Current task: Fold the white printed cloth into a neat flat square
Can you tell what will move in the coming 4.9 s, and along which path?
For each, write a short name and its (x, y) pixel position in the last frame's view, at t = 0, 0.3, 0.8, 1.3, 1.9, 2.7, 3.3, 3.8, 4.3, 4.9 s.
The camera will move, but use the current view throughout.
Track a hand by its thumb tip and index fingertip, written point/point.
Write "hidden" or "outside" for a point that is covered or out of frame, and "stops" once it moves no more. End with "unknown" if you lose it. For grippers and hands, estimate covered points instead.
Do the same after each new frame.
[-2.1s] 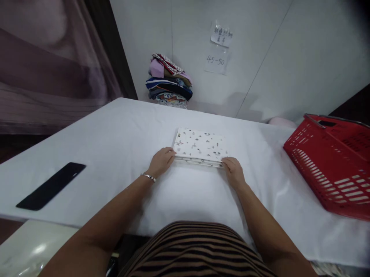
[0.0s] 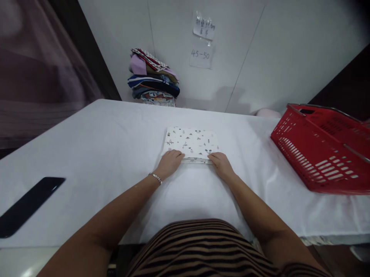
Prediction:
left hand: (180, 159)/(184, 158) (177, 160)/(183, 158) (190, 161)/(195, 155) (187, 162)/(196, 157) (171, 156)/(173, 157) (181, 149)/(178, 142) (183, 136)/(177, 129) (181, 137)/(174, 130) (184, 136)/(176, 130) (187, 148)/(182, 139)
right hand: (213, 161)/(207, 158) (214, 161)/(207, 156) (216, 163)/(210, 157) (205, 165)/(204, 154) (206, 166)/(204, 156) (199, 137)/(204, 130) (200, 140)/(206, 135) (198, 140)/(203, 134) (190, 152)/(194, 144) (199, 139)/(203, 133)

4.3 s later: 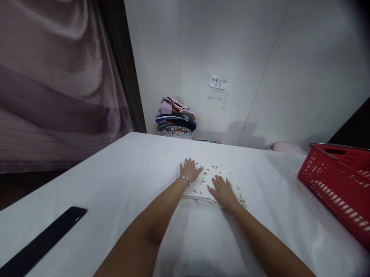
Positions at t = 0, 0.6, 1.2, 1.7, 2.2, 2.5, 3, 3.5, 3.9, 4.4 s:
white printed cloth: (212, 183) (210, 183) (211, 184) (212, 184) (218, 187) stops
left hand: (203, 170)/(195, 162) (206, 184)/(200, 173) (198, 174)/(193, 167) (189, 179)/(182, 181) (192, 194)/(188, 187) (192, 206)/(191, 203) (197, 211)/(195, 213) (195, 209)/(194, 214) (194, 209)/(197, 210) (199, 216)/(199, 210)
right hand: (210, 188)/(213, 179) (218, 174)/(222, 167) (219, 177)/(222, 170) (234, 188)/(239, 179) (245, 189)/(247, 180) (218, 203)/(214, 198) (198, 203)/(196, 204) (199, 205)/(196, 205) (199, 204)/(198, 205) (201, 201)/(198, 199)

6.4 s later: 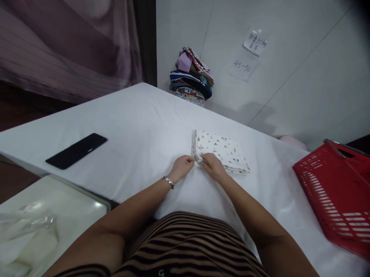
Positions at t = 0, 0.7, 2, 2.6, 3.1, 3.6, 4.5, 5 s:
left hand: (194, 162)/(195, 163) (195, 163)/(194, 166) (195, 163)/(193, 165) (196, 162)/(194, 162) (191, 158)/(190, 154) (195, 164)/(192, 166) (198, 162)/(193, 154) (198, 164)/(194, 155)

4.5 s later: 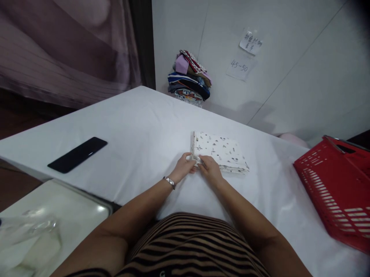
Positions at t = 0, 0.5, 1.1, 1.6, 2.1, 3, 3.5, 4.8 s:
left hand: (198, 162)/(192, 155) (198, 164)/(194, 156) (193, 158)/(191, 154) (192, 164)/(191, 165) (195, 162)/(192, 158) (196, 163)/(192, 158) (197, 159)/(190, 155) (195, 160)/(190, 154)
right hand: (200, 164)/(197, 157) (202, 161)/(199, 156) (202, 160)/(202, 151) (202, 160)/(201, 151) (200, 163)/(197, 155) (199, 163)/(195, 160) (200, 167)/(197, 161) (241, 166)/(246, 171)

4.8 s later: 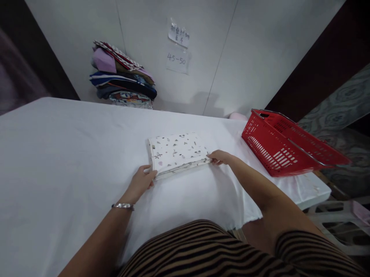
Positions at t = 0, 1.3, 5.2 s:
white printed cloth: (179, 154) (184, 154) (170, 155)
left hand: (158, 171)/(151, 167) (163, 177)/(159, 172) (151, 178)/(149, 175)
right hand: (205, 157)/(211, 159) (168, 153)/(164, 148) (144, 137)/(143, 138)

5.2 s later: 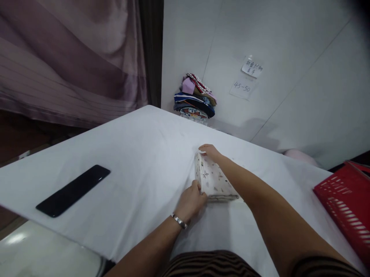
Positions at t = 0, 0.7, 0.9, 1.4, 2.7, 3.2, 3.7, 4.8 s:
white printed cloth: (223, 177) (226, 178) (227, 177) (227, 176) (229, 178) (227, 179) (225, 180) (231, 180)
right hand: (203, 150)/(200, 150) (196, 162)/(198, 153) (203, 168)/(204, 158) (228, 169)/(226, 163) (253, 191)/(262, 198) (252, 190)/(256, 195) (256, 195)/(259, 194) (264, 203)/(261, 192)

